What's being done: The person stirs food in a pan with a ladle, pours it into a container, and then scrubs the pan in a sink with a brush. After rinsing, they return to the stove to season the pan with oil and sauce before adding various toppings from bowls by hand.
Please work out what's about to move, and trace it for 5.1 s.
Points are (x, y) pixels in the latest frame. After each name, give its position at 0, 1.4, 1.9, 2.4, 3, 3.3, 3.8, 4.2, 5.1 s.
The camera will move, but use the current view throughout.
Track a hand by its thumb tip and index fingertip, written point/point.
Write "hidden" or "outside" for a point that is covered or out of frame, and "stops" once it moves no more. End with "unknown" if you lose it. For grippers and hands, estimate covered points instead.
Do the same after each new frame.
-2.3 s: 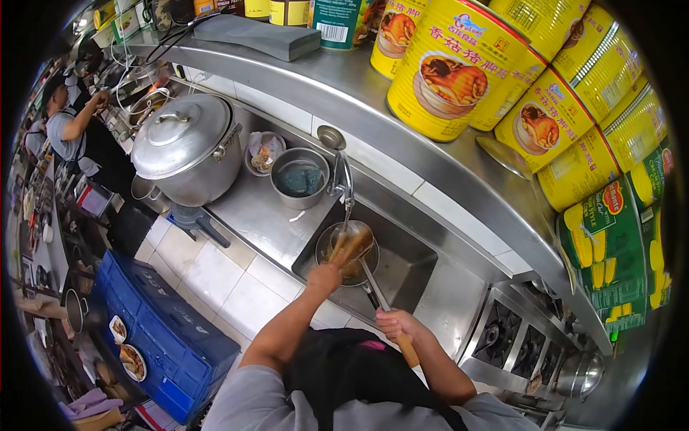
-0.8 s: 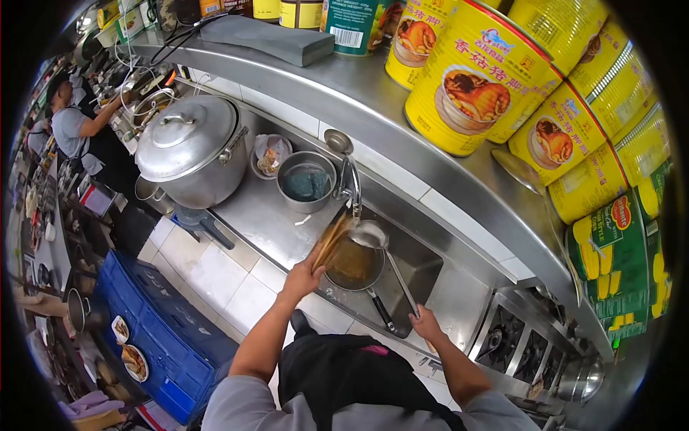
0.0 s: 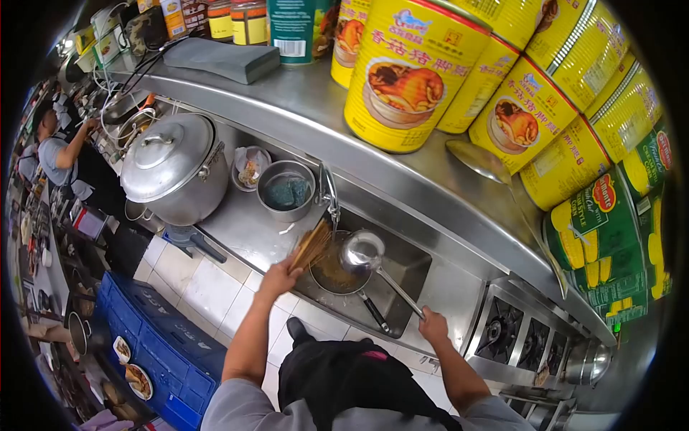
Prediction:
bamboo wok brush: (308, 248) (344, 257) (334, 267) (333, 264) (341, 264) (358, 258) (361, 275) (363, 288) (363, 275)
steel ladle with wooden handle: (390, 282) (458, 315) stops
grey pan with black handle: (340, 265) (340, 265) (342, 264) (340, 261) (356, 266) (349, 273) (355, 268) (361, 263) (367, 250)
left hand: (303, 273)/(300, 250) (340, 269)/(339, 251) (336, 287)/(334, 285) (320, 270)/(317, 262) (344, 289)/(341, 268) (353, 281)/(353, 262) (350, 290)/(350, 279) (347, 297)/(350, 285) (347, 289)/(343, 287)
right hand: (423, 320)/(426, 315) (375, 273)/(375, 266) (370, 301)/(378, 295) (365, 301)/(372, 305) (390, 322)/(396, 315) (383, 329)/(392, 324) (383, 338)/(389, 331) (392, 334)/(398, 326) (391, 327)/(392, 312)

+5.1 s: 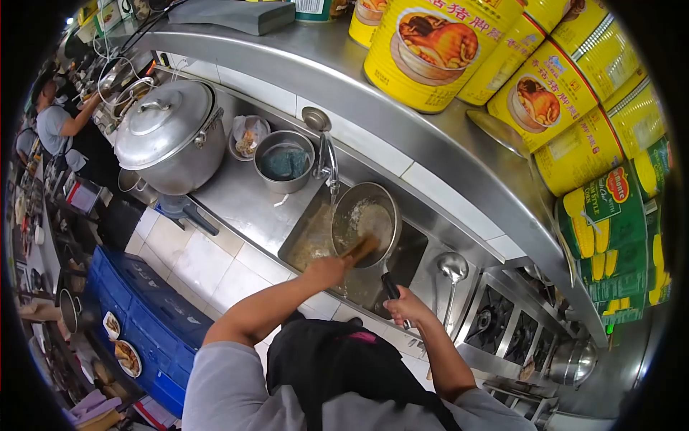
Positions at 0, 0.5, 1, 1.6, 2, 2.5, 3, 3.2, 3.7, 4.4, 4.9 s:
bamboo wok brush: (358, 251) (361, 257) (350, 236) (350, 244) (345, 252) (339, 238) (359, 231) (345, 258) (373, 252) (365, 225) (342, 219)
grey pan with black handle: (365, 225) (365, 226) (368, 232) (367, 233) (368, 233) (361, 234) (352, 235) (365, 239) (352, 244) (356, 237) (359, 239)
left hand: (342, 265)/(338, 263) (351, 268)/(348, 265) (340, 257)/(343, 249) (337, 261)/(341, 254) (330, 258)/(335, 253) (337, 248)/(335, 244) (346, 248)/(348, 245) (333, 263)/(338, 258) (368, 264)/(373, 255) (366, 242)/(364, 230) (337, 243)/(343, 227)
right hand: (386, 306)/(386, 291) (381, 305)/(384, 296) (385, 309)/(391, 301) (386, 313)/(392, 303) (389, 310)/(395, 306) (385, 313)/(389, 311) (379, 313)/(384, 308) (389, 313)/(393, 310) (371, 317)/(377, 316) (373, 316)/(381, 311) (377, 319)/(384, 311)

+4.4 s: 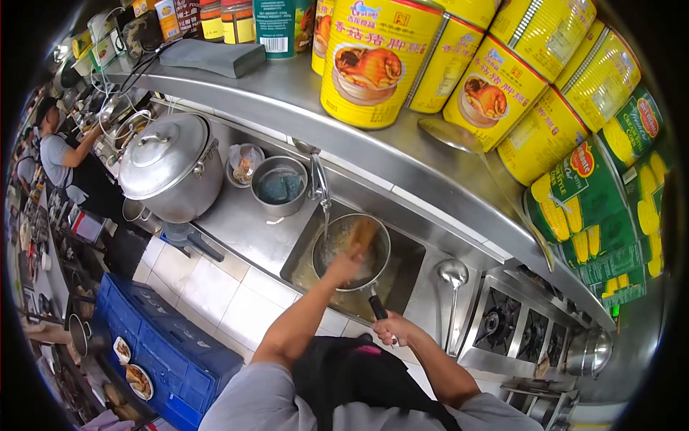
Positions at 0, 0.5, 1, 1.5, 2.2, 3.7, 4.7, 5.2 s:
bamboo wok brush: (360, 240) (337, 236) (341, 230) (352, 244) (340, 238) (361, 262) (341, 271) (335, 248)
left hand: (361, 256)/(359, 245) (334, 259)/(339, 244) (343, 252)/(343, 238) (344, 263)/(348, 255) (330, 258)/(335, 250) (349, 278)/(354, 265) (321, 276)/(332, 265) (329, 271)/(330, 264)

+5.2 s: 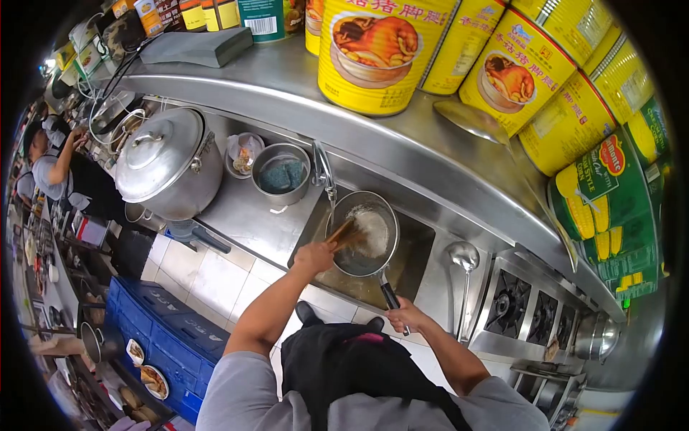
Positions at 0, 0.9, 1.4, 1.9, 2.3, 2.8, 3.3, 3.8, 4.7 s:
bamboo wok brush: (342, 236) (349, 233) (329, 259) (323, 223) (331, 256) (333, 240) (358, 222) (271, 222) (261, 220)
grey pan with black handle: (362, 234) (364, 235) (365, 243) (355, 246) (366, 240) (364, 227) (363, 237) (385, 229) (352, 237)
left hand: (337, 261)/(339, 253) (334, 257)/(341, 246) (331, 270)/(339, 262) (324, 246)/(330, 236) (324, 261)/(327, 256) (318, 250)/(330, 243) (351, 239)/(350, 230) (280, 227)/(289, 217) (376, 232)/(380, 219)
right hand: (387, 316)/(391, 304) (385, 315)/(391, 309) (387, 318)/(392, 314) (382, 322)/(386, 317) (390, 320)/(395, 313) (388, 312)/(396, 305) (378, 317)/(382, 311) (410, 312)/(412, 306) (368, 320)/(377, 316)

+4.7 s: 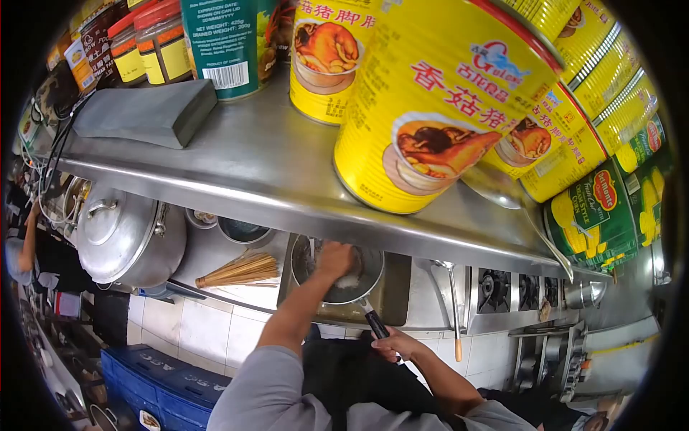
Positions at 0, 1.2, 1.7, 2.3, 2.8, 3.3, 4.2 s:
steel ladle with wooden handle: (453, 301) (453, 301) (453, 301) (453, 301) (461, 275) (509, 294) (595, 233)
grey pan with black handle: (338, 269) (388, 275) (486, 302) (563, 358) (583, 331) (588, 307) (584, 291)
left hand: (356, 255)/(357, 241) (290, 222)/(297, 222) (295, 210)/(302, 204) (445, 339)/(441, 326) (459, 326)/(452, 321) (498, 343)/(496, 343) (599, 243)/(597, 242)
right hand: (376, 345)/(383, 338) (414, 335)/(415, 326) (451, 371)/(454, 364) (511, 391)/(511, 392) (545, 363)/(545, 364) (559, 335)/(559, 336) (548, 336)/(542, 338)

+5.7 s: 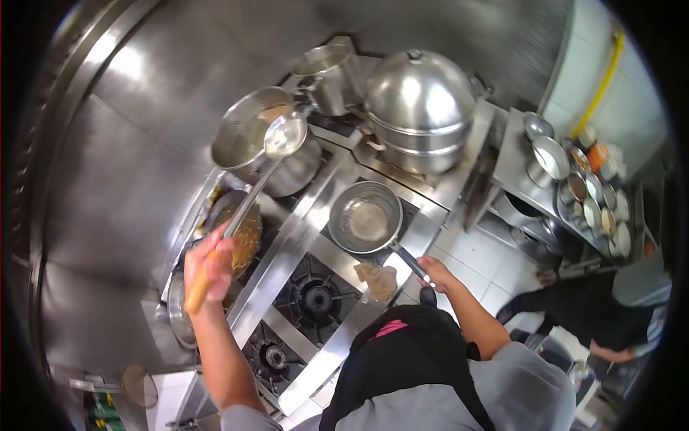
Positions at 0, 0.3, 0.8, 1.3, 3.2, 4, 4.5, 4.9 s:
steel ladle with wooden handle: (248, 201) (318, 244) (335, 269) (312, 291) (335, 283) (335, 283) (335, 283) (339, 290)
green long-neck lighter: hidden hidden hidden hidden (289, 371) (352, 264) (289, 336) (125, 426)
brown rag: (377, 281) (377, 281) (365, 285) (367, 298) stops
left hand: (214, 237)/(233, 224) (290, 273)/(303, 260) (338, 303)/(330, 283) (326, 325)/(317, 313) (296, 381)/(291, 360) (367, 276)/(360, 261) (276, 384)/(252, 366) outside
right hand: (420, 260)/(416, 265) (421, 261)/(425, 256) (369, 306)/(366, 290) (404, 322)/(413, 312) (424, 294)/(424, 295) (438, 274)/(430, 269) (461, 357)/(458, 360) (362, 330)/(360, 330)

